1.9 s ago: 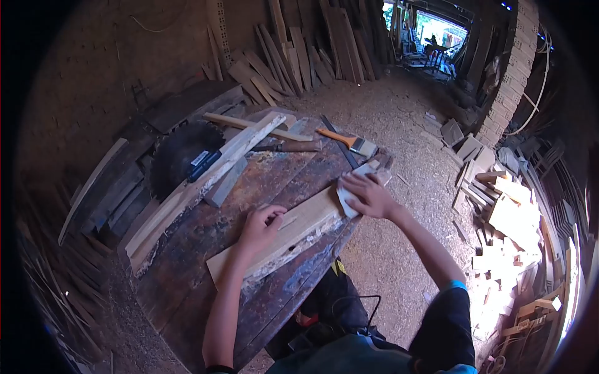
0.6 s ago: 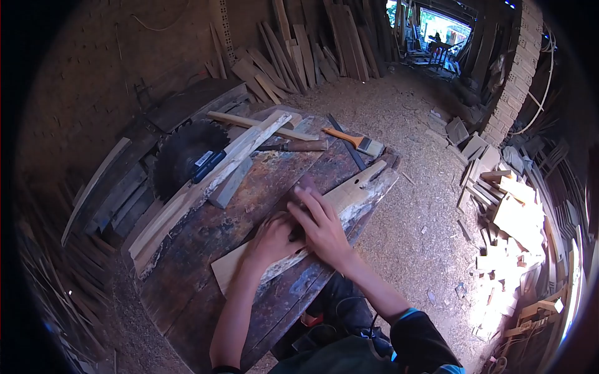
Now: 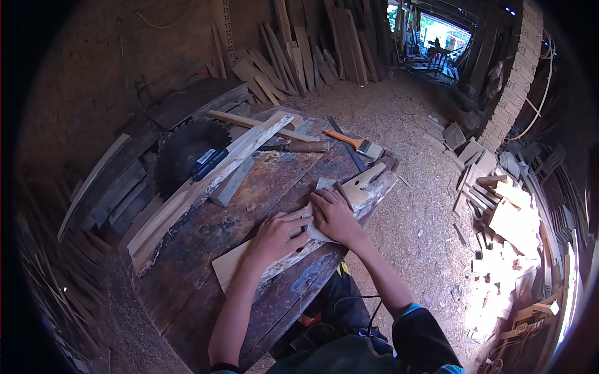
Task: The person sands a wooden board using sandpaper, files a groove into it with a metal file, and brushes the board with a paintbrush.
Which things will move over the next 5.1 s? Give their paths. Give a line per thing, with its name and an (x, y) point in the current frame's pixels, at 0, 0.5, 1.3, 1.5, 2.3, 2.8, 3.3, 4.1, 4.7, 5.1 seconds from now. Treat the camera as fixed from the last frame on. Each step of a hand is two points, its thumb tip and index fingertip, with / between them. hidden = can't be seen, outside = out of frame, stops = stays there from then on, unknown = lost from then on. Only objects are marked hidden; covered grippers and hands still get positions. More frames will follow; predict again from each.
pale wooden board with knot holes: (307, 232) (314, 224) (309, 222) (312, 222) (318, 223) (318, 222) (324, 222) (322, 219) (318, 227) (317, 225)
folded sandpaper sheet: (325, 208) (381, 177) (388, 182) (386, 178) (385, 174) (389, 177) (392, 186) (388, 173) (412, 188) (394, 174)
left hand: (308, 235)/(307, 219) (309, 232)/(305, 212) (309, 231)/(304, 213) (310, 229)/(304, 210) (321, 256)/(307, 215) (319, 251)/(317, 215) (318, 252)/(323, 219) (313, 252)/(316, 222) (293, 264)/(296, 232) (316, 247)/(302, 204)
right hand: (317, 207)/(315, 194) (373, 182)/(385, 165) (375, 179)/(385, 167) (380, 182)/(380, 173) (382, 174)/(384, 172) (383, 191)/(381, 175) (385, 208)/(379, 186) (399, 191)/(388, 172) (425, 192)/(419, 184) (398, 194)/(395, 175)

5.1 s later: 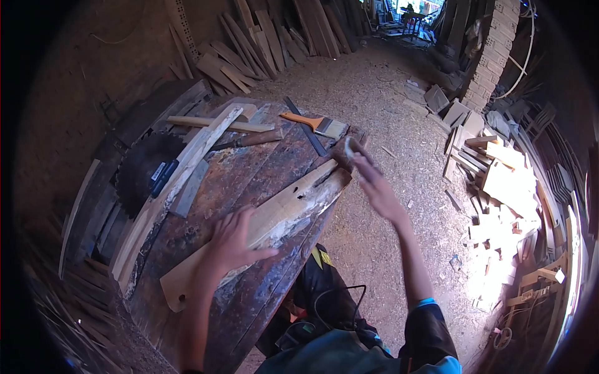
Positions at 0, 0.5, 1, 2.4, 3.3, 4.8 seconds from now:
pale wooden board with knot holes: (269, 227) (262, 231) (265, 229) (257, 236) (251, 236) (253, 241)
folded sandpaper sheet: (354, 156) (316, 185) (327, 176) (330, 179) (241, 247) (224, 259)
left hand: (271, 252)/(250, 206) (271, 251)/(256, 211) (274, 250)/(258, 208) (277, 250)/(262, 205) (244, 237)/(246, 236) (260, 247)/(233, 214)
right hand: (360, 178)/(356, 157) (318, 215)/(312, 197) (326, 203)/(322, 188) (331, 216)/(326, 201) (247, 274)/(244, 261) (304, 191)/(297, 182)

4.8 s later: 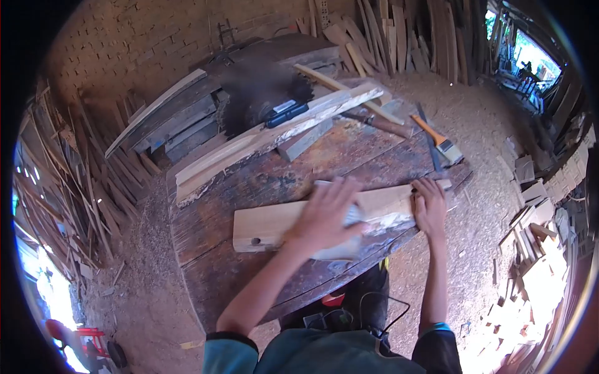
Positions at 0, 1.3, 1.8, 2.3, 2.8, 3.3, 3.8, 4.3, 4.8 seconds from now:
pale wooden board with knot holes: (346, 215) (356, 219) (358, 221) (354, 220) (345, 218) (349, 218) (347, 219) stops
folded sandpaper sheet: (337, 220) (365, 223) (360, 218) (339, 173) (317, 168) stops
long flat metal file: (430, 138) (430, 138) (430, 138) (430, 138) (430, 138) (430, 138) (429, 134) (422, 145) (441, 185)
orange-handled paintbrush: (439, 140) (439, 140) (439, 140) (439, 140) (439, 140) (439, 140) (439, 140) (440, 141) (434, 170)
left hand: (365, 224)/(354, 182) (386, 228)/(381, 184) (379, 227)/(372, 184) (323, 161)/(316, 155) (292, 167)/(284, 155) (324, 242)/(314, 198) (325, 238)/(313, 197) (324, 252)/(321, 202) (319, 241)/(316, 220)
right hand: (419, 194)/(415, 183) (432, 192)/(427, 184) (429, 196)/(421, 190) (426, 197)/(419, 189) (415, 195)/(410, 186) (458, 189)/(443, 178) (427, 160)/(434, 156) (432, 158)/(433, 161) (463, 218)/(455, 214)

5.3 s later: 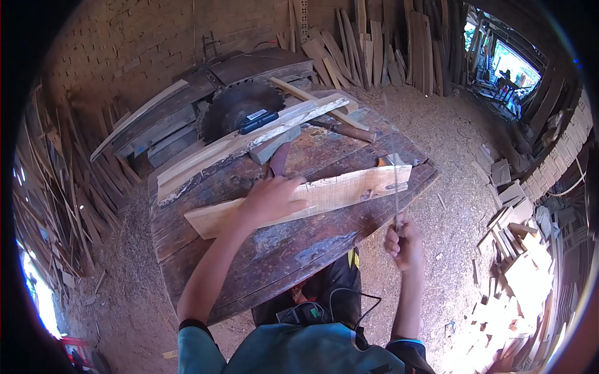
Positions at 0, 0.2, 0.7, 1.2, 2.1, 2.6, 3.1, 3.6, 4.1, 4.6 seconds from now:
long flat metal file: (397, 189) (364, 153) (331, 152) (334, 151) (329, 145) (328, 169) (327, 165) (333, 190) (335, 195) (337, 202)
left hand: (308, 205)/(298, 183) (332, 198)/(320, 179) (328, 194)/(316, 180) (332, 177)/(316, 185) (329, 171)/(313, 180) (318, 163)/(307, 178) (319, 162)/(308, 180) (315, 160)/(305, 178) (316, 160)/(306, 177) (319, 167)/(307, 180)
right hand: (397, 228)/(396, 221) (370, 220)/(371, 221) (348, 205)/(351, 207) (347, 208)/(351, 210) (341, 226)/(346, 187) (341, 238)/(343, 200) (341, 233)/(343, 195) (343, 262)/(348, 227) (345, 267)/(351, 232) (344, 281)/(350, 246)

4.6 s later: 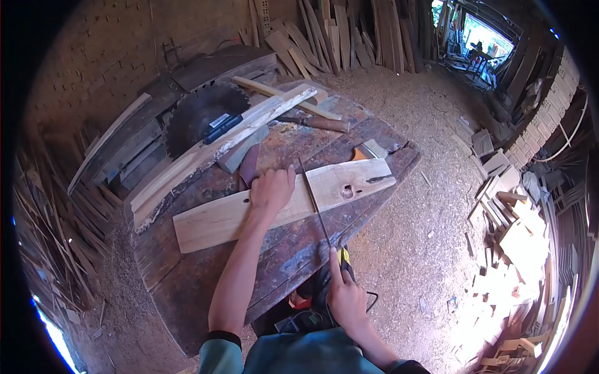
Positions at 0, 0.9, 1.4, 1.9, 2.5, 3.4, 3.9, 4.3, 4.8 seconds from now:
long flat metal file: (315, 206) (321, 216) (318, 206) (320, 215) (320, 215) (310, 194) (341, 237) (317, 189) (324, 187)
right hand: (336, 286)/(336, 250) (345, 296)/(345, 265) (341, 281)/(340, 247) (339, 296)/(343, 261) (344, 293)/(343, 262) (329, 254)/(326, 218) (358, 315)/(365, 288) (346, 268)/(357, 252) (337, 244)/(344, 215)

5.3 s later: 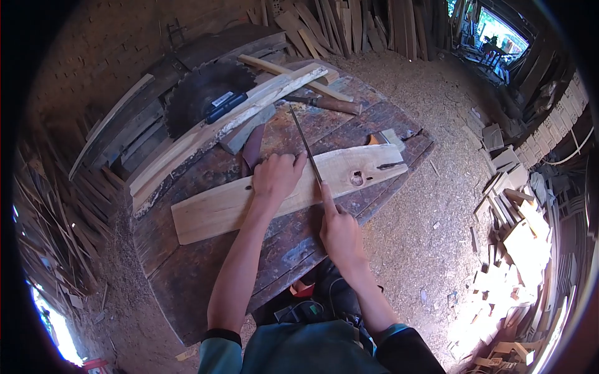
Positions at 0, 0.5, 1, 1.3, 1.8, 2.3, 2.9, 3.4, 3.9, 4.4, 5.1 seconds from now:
pale wooden board with knot holes: (292, 188) (290, 189) (297, 188) (300, 184) (305, 181) (301, 182) stops
long flat metal file: (309, 154) (327, 200) (325, 201) (320, 192) (324, 193) (324, 191) (328, 205) (328, 204) (329, 204) (328, 202) (325, 192)
left hand: (303, 155)/(287, 169) (304, 155)/(287, 170) (302, 155)/(287, 168) (302, 154)/(289, 165) (303, 156)/(289, 157) (301, 157)/(288, 162) (303, 155)/(288, 163) (301, 176)/(285, 157) (298, 187)/(289, 157) (304, 187)/(289, 161) (306, 187)/(294, 157)
right hand: (328, 222)/(329, 183) (351, 281)/(351, 245) (342, 280)/(344, 242) (338, 271)/(338, 235) (342, 276)/(343, 236) (342, 270)/(346, 232) (346, 283)/(349, 246) (347, 282)/(349, 244) (347, 281)/(349, 244) (349, 283)/(352, 244) (343, 268)/(346, 229)

